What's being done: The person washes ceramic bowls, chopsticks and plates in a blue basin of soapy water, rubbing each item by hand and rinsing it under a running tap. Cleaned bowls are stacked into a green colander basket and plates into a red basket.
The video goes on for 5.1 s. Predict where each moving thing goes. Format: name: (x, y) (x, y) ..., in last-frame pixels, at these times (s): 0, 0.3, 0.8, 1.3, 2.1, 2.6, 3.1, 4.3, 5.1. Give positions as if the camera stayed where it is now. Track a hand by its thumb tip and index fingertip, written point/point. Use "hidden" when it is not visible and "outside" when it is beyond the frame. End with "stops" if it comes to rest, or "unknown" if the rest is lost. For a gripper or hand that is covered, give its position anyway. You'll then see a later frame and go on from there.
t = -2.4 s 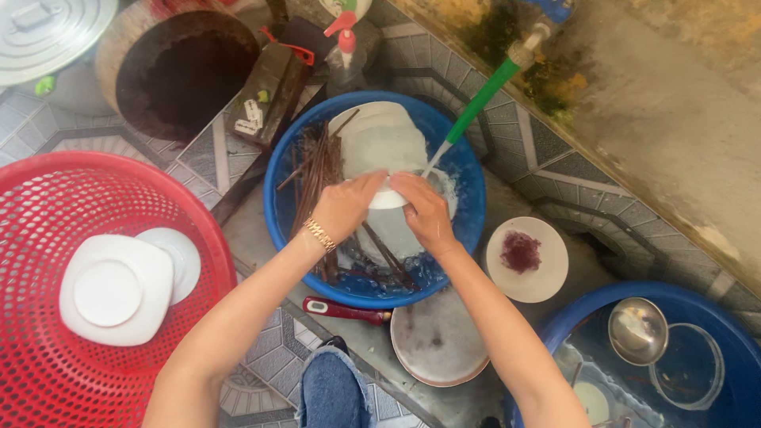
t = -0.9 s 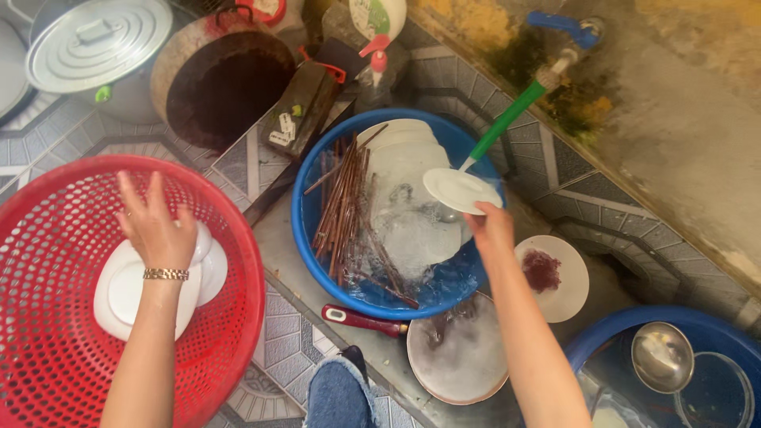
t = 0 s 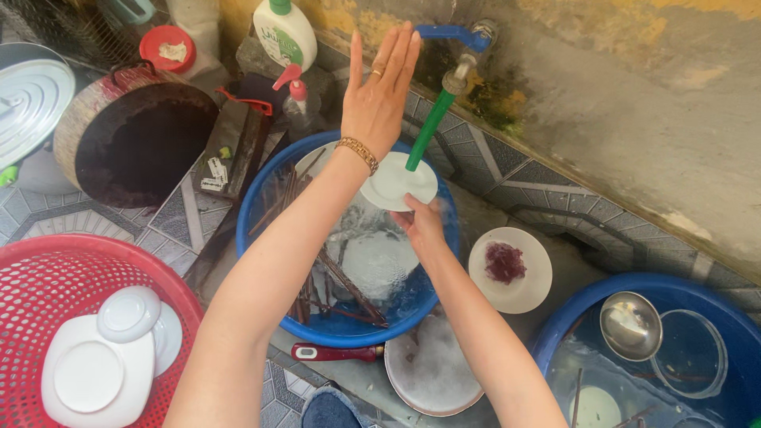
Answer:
round white plate: (400, 182) (395, 197) (407, 199) (394, 194) (87, 302) (107, 301) (108, 311) (92, 305) (92, 305)
square white plate: hidden hidden hidden (386, 257) (415, 234) (414, 200) (387, 186) (416, 204) (245, 225)
left hand: (390, 84)/(411, 30) (393, 117)/(387, 75) (389, 174)/(398, 177) (377, 177)/(382, 175) (48, 317)/(52, 303) (72, 316)/(55, 318) (99, 325)/(90, 334) (378, 181)/(388, 181) (185, 242)/(190, 230)
right hand: (403, 187)/(409, 179) (404, 210)/(415, 194) (432, 223)/(426, 199) (408, 248)/(411, 234) (439, 229)/(444, 235) (436, 221)/(433, 217) (411, 211)/(409, 208) (464, 252)/(463, 241) (401, 242)/(429, 226)

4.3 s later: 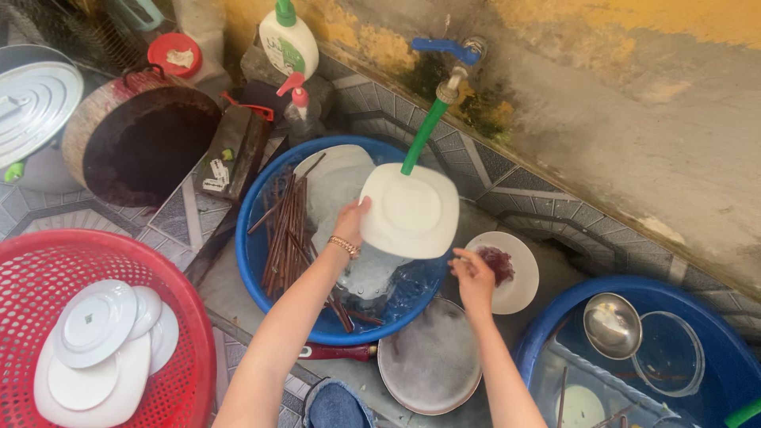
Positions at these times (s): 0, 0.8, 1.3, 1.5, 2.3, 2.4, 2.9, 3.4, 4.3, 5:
square white plate: (409, 210) (244, 229) (69, 304) (79, 319) (80, 332) (82, 331) (79, 339) (62, 345) stops
round white plate: hidden hidden (406, 228) (438, 209) (388, 177) (391, 178) (401, 197) (388, 210) (299, 213) (93, 316)
square white plate: hidden hidden hidden (366, 246) (366, 246) (366, 246) (366, 246) (366, 246) (366, 246) (351, 232)
left hand: (373, 189)/(382, 189) (184, 244)/(188, 232) outside/(21, 329) (15, 359)/(39, 337) (28, 374)/(36, 363) (37, 367)/(45, 357) (43, 356)/outside (373, 188)/(383, 192) (272, 222)/(280, 210) (75, 331)/(76, 318)
right hand: (455, 258)/(454, 247) (394, 249)/(421, 233) (406, 229)/(408, 225) (439, 217)/(445, 205) (391, 189)/(399, 171) (393, 190)/(399, 172) (420, 205)/(421, 194) (425, 225)/(404, 199) (385, 252)/(382, 243) (359, 248)/(361, 249)

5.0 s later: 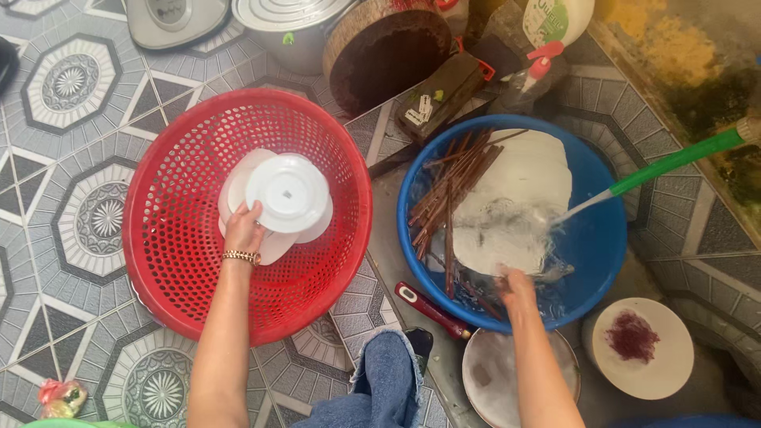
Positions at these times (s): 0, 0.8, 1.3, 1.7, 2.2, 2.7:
round white plate: (287, 193) (306, 237) (304, 249) stops
square white plate: (502, 235) (602, 253) (612, 237) (529, 227) (555, 256) (588, 243)
left hand: (260, 194)/(263, 184) (283, 218)/(268, 208) (265, 209)/(257, 198) (456, 203)/(461, 196) (528, 197)/(535, 209) (557, 213)/(565, 210)
right hand: (494, 253)/(495, 254) (618, 293)/(618, 285) (596, 271)/(600, 259) (538, 259)/(533, 251) (595, 304)/(595, 271) (595, 287)/(616, 266)

